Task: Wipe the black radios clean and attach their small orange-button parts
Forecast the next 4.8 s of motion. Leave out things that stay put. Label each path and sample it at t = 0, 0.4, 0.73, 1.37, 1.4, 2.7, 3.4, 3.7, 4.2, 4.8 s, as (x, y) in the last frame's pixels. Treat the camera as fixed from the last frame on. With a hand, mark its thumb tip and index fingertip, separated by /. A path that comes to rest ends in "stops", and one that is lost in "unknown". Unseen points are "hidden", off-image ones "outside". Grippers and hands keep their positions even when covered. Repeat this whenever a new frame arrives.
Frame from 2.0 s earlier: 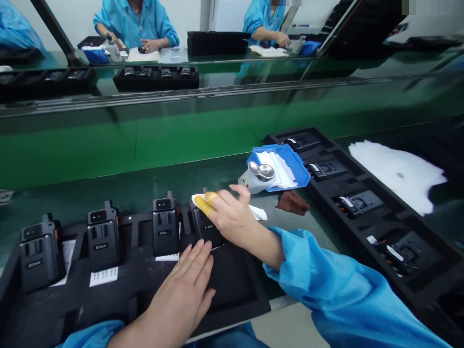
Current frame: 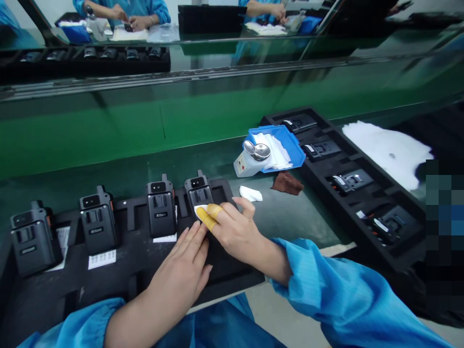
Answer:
small white cleaning wipe: (200, 210) (261, 151) (262, 145) (176, 174) (168, 182) (172, 180) (172, 193) (152, 214) (154, 215) (264, 147)
left hand: (204, 259)/(210, 238) (204, 265)/(209, 245) (169, 274)/(172, 250) (167, 273)/(173, 247) (168, 273)/(173, 246) (175, 275)/(175, 248) (174, 272)/(175, 251) (173, 272)/(174, 251) stops
right hand: (212, 219)/(206, 218) (275, 168)/(262, 169) (276, 156)/(271, 166) (191, 181)/(182, 178) (178, 186)/(171, 183) (180, 186)/(183, 194) (182, 198)/(182, 203) (164, 222)/(162, 221) (164, 223)/(164, 223) (270, 161)/(264, 167)

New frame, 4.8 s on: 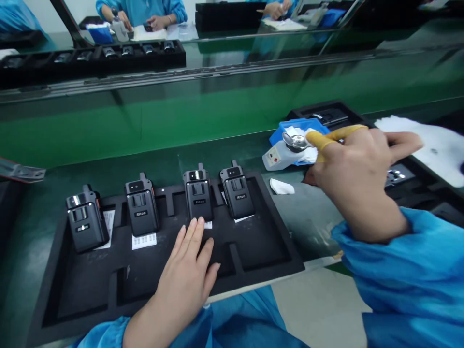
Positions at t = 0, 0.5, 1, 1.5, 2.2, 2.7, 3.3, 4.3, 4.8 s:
small white cleaning wipe: (308, 135) (298, 138) (144, 185) (127, 191) (135, 181) (148, 175) (140, 185) (154, 179) (135, 215)
left hand: (212, 257)/(213, 240) (203, 270)/(208, 254) (153, 261)/(156, 236) (153, 258)/(159, 241) (153, 258)/(159, 243) (154, 257)/(159, 244) (156, 258)/(160, 244) (153, 258)/(159, 245) (146, 260)/(153, 245)
right hand: (317, 148)/(305, 156) (311, 143)/(309, 153) (152, 187)/(152, 188) (138, 192)/(136, 194) (143, 185)/(148, 191) (155, 177)/(160, 185) (147, 188)/(148, 192) (163, 181)/(164, 187) (144, 221)/(146, 221)

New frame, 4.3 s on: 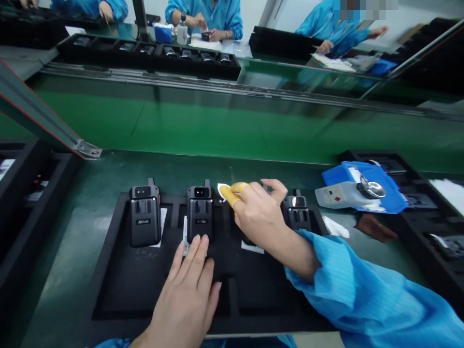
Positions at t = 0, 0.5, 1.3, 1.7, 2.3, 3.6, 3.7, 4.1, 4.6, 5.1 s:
small white cleaning wipe: (222, 189) (196, 222) (191, 219) (211, 220) (196, 219) (210, 217) (207, 220) (191, 194) (131, 194) (136, 187)
left hand: (214, 277)/(215, 261) (210, 277)/(210, 260) (211, 277)/(209, 259) (211, 278)/(209, 262) (210, 277)/(209, 260) (211, 277)/(209, 264) (211, 278)/(209, 265) (162, 278)/(168, 264) (153, 268)/(159, 254) (154, 266)/(161, 252)
right hand: (236, 196)/(229, 200) (209, 233)/(204, 231) (203, 232)/(206, 239) (222, 232)/(218, 236) (206, 230)/(207, 235) (223, 227)/(220, 230) (222, 230)/(217, 231) (210, 201)/(199, 201) (142, 199)/(144, 199) (145, 194)/(147, 197)

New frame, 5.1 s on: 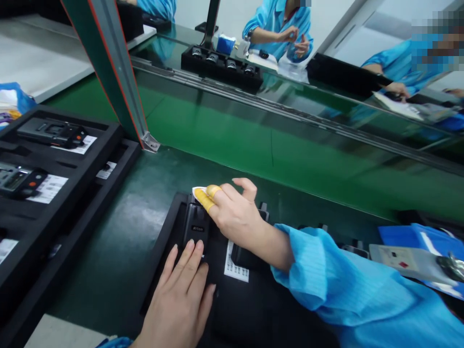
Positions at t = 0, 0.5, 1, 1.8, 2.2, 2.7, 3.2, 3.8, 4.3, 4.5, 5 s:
small white cleaning wipe: (197, 191) (196, 193) (193, 198) (211, 198) (197, 190) (212, 195) (205, 195) (217, 192) (209, 191) (212, 196) (216, 213)
right hand: (207, 202)/(204, 204) (207, 202)/(205, 205) (205, 208)/(201, 210) (222, 208)/(216, 209) (208, 202)/(205, 206) (224, 212)/(220, 223) (221, 205)/(216, 209) (230, 203)/(227, 213) (223, 205)/(220, 217) (224, 213)/(220, 225) (233, 224)/(224, 229)

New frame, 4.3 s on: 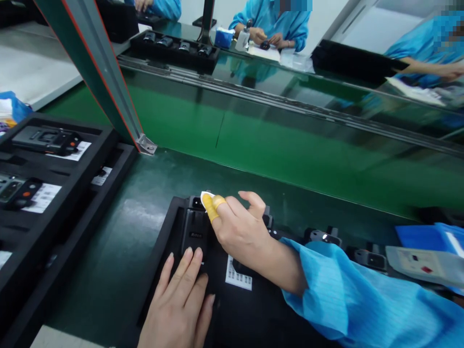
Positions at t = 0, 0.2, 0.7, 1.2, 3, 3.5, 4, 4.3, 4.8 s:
small white cleaning wipe: (205, 195) (209, 201) (213, 218) (199, 234) (336, 202) outside outside outside outside
small white cleaning wipe: hidden hidden (413, 299) (413, 299) (413, 299) (413, 299) (407, 294) outside outside
right hand: (220, 210)/(218, 223) (222, 218)/(219, 231) (230, 231)/(222, 236) (211, 251)/(209, 256) (372, 228)/(340, 219) outside (449, 322)/(418, 307) outside outside

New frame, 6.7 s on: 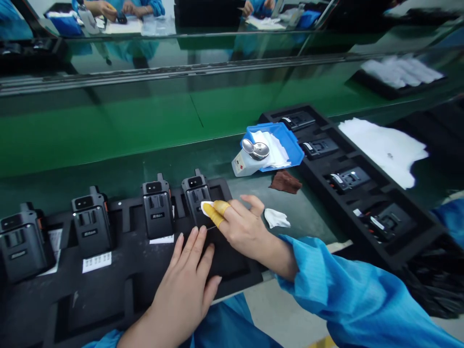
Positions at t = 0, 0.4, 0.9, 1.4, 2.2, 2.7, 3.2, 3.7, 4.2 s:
small white cleaning wipe: (205, 207) (182, 187) (138, 188) (143, 186) (246, 148) (159, 173) (137, 186) (148, 182) (148, 182)
left hand: (212, 270)/(214, 245) (194, 274)/(199, 253) (163, 263)/(170, 242) stops
right hand: (217, 213)/(213, 216) (205, 189)/(202, 198) (159, 193)/(158, 193) (163, 189)/(162, 193) (258, 157)/(267, 171) (193, 177)/(185, 179) (159, 192)/(155, 191) (170, 189)/(170, 194) (170, 187)/(173, 195)

